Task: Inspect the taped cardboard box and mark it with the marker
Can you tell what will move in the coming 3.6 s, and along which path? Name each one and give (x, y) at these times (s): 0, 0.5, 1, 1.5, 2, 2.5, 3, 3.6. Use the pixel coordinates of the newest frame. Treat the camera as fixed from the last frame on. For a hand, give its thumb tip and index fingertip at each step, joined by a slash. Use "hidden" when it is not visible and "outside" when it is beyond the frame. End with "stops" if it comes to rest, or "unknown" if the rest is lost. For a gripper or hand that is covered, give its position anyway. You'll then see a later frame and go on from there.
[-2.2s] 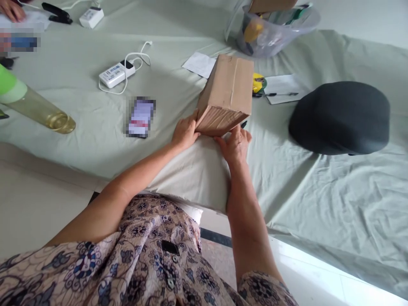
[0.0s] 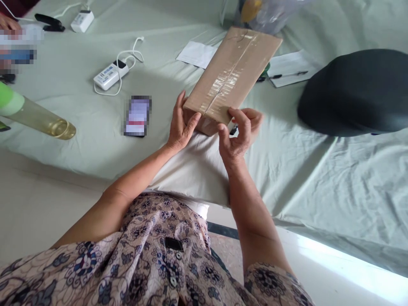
taped cardboard box: (231, 81) (234, 81) (234, 80) (271, 98) (268, 95) (273, 79) (247, 73) (217, 63)
left hand: (198, 113)/(183, 91) (206, 127)/(196, 94) (212, 131)/(195, 107) (218, 153)/(215, 122) (213, 155)/(213, 101) (209, 141)/(201, 93) (195, 114)/(187, 92) (175, 98)/(181, 97)
right hand: (217, 127)/(225, 107) (215, 130)/(213, 115) (221, 127)/(229, 109) (323, 120)/(326, 98) (337, 109)/(316, 112) (316, 107)/(295, 116) (265, 109)/(263, 96) (204, 131)/(220, 102)

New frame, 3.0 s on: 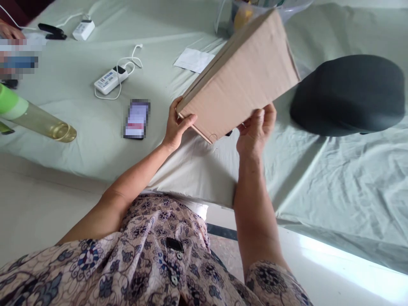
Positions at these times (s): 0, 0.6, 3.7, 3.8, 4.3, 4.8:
taped cardboard box: (240, 78) (211, 69) (221, 100) (218, 103) (207, 96) (223, 84)
left hand: (193, 116)/(184, 95) (173, 102)/(179, 100) (201, 122)/(180, 88) (197, 117)/(179, 86) (174, 102)/(173, 88) (173, 97)/(164, 85)
right hand: (258, 111)/(256, 99) (202, 133)/(216, 105) (220, 120)/(248, 102) (231, 116)/(252, 105) (239, 113)/(236, 112) (254, 109)/(265, 97)

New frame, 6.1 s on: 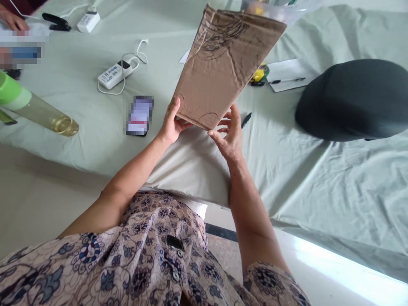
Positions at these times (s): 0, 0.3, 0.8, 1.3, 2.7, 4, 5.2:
taped cardboard box: (223, 66) (228, 65) (225, 63) (224, 62) (232, 89) (222, 101) (227, 86)
left hand: (175, 95)/(185, 94) (174, 95)/(186, 94) (169, 95)/(194, 97) (159, 92)/(176, 89) (205, 116)/(176, 86) (193, 109)/(182, 84) (201, 121)/(175, 91)
right hand: (206, 135)/(231, 100) (209, 139)/(241, 98) (213, 135)/(232, 100) (212, 134)/(222, 110) (197, 136)/(213, 110) (264, 111)/(257, 122) (217, 122)/(252, 108)

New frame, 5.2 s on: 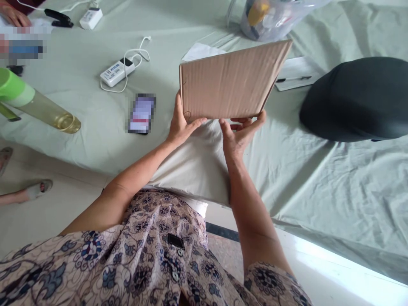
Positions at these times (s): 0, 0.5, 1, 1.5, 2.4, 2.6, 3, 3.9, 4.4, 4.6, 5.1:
taped cardboard box: (229, 83) (224, 83) (229, 91) (226, 93) (222, 92) (222, 92) (226, 87) (218, 87) (215, 85) (218, 85) (207, 87)
left hand: (203, 120)/(177, 89) (199, 115)/(172, 89) (200, 115)/(179, 88) (193, 108)/(180, 85) (197, 114)/(199, 96) (199, 117)/(196, 89) (214, 135)/(219, 112) (199, 115)/(194, 90) (191, 99)/(180, 88) (189, 102)/(180, 92) (186, 107)/(169, 99)
right hand: (219, 120)/(255, 106) (234, 115)/(244, 112) (257, 112)/(248, 126) (262, 113)/(251, 121) (206, 130)/(202, 128) (229, 124)/(236, 116) (217, 129)/(241, 106) (239, 115)/(235, 109) (226, 117)/(249, 95) (214, 122)/(240, 97) (203, 128)/(216, 105)

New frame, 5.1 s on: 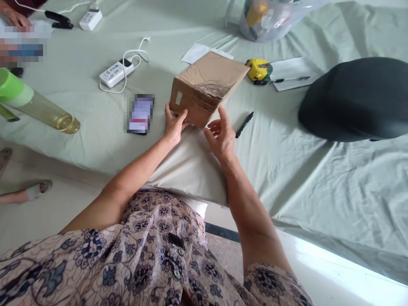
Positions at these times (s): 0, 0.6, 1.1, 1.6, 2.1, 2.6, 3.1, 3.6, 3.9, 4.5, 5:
taped cardboard box: (207, 88) (206, 91) (207, 91) (224, 90) (226, 93) (235, 85) (234, 85) (234, 86) (233, 87) (234, 96) (230, 91)
black marker: (244, 124) (244, 124) (263, 121) (266, 132) stops
left hand: (185, 107)/(169, 99) (180, 95)/(163, 93) (186, 96)/(165, 90) (201, 110)/(182, 84) (196, 110)/(183, 87) (180, 94)/(190, 96) (173, 90)/(191, 90) (185, 98)/(182, 85) (196, 103)/(187, 93) (210, 120)/(188, 98) (200, 109)/(183, 92)
right hand: (202, 128)/(215, 105) (200, 132)/(197, 125) (236, 126)/(242, 120) (226, 118)/(271, 90) (255, 110)/(272, 100) (276, 109)/(265, 108) (268, 109)/(259, 108) (269, 111)/(255, 112) (268, 110)/(257, 119) (217, 120)/(267, 96) (246, 114)/(268, 99)

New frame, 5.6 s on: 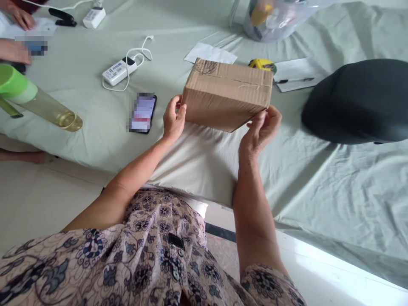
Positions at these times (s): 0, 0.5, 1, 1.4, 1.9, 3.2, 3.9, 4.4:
taped cardboard box: (227, 94) (227, 92) (230, 91) (228, 89) (219, 89) (231, 86) (217, 92) (213, 85)
left hand: (186, 101)/(184, 98) (185, 112)/(181, 111) (198, 123)/(184, 106) (194, 114)/(182, 106) (187, 111)/(178, 97) (221, 132)/(209, 114) (192, 111)/(194, 93) (175, 95)/(177, 96)
right hand: (264, 114)/(259, 107) (232, 128)/(235, 123) (214, 127)/(255, 108) (222, 125)/(247, 109) (222, 128)/(227, 129) (223, 127)/(246, 106) (231, 124)/(236, 105) (224, 123)/(229, 109)

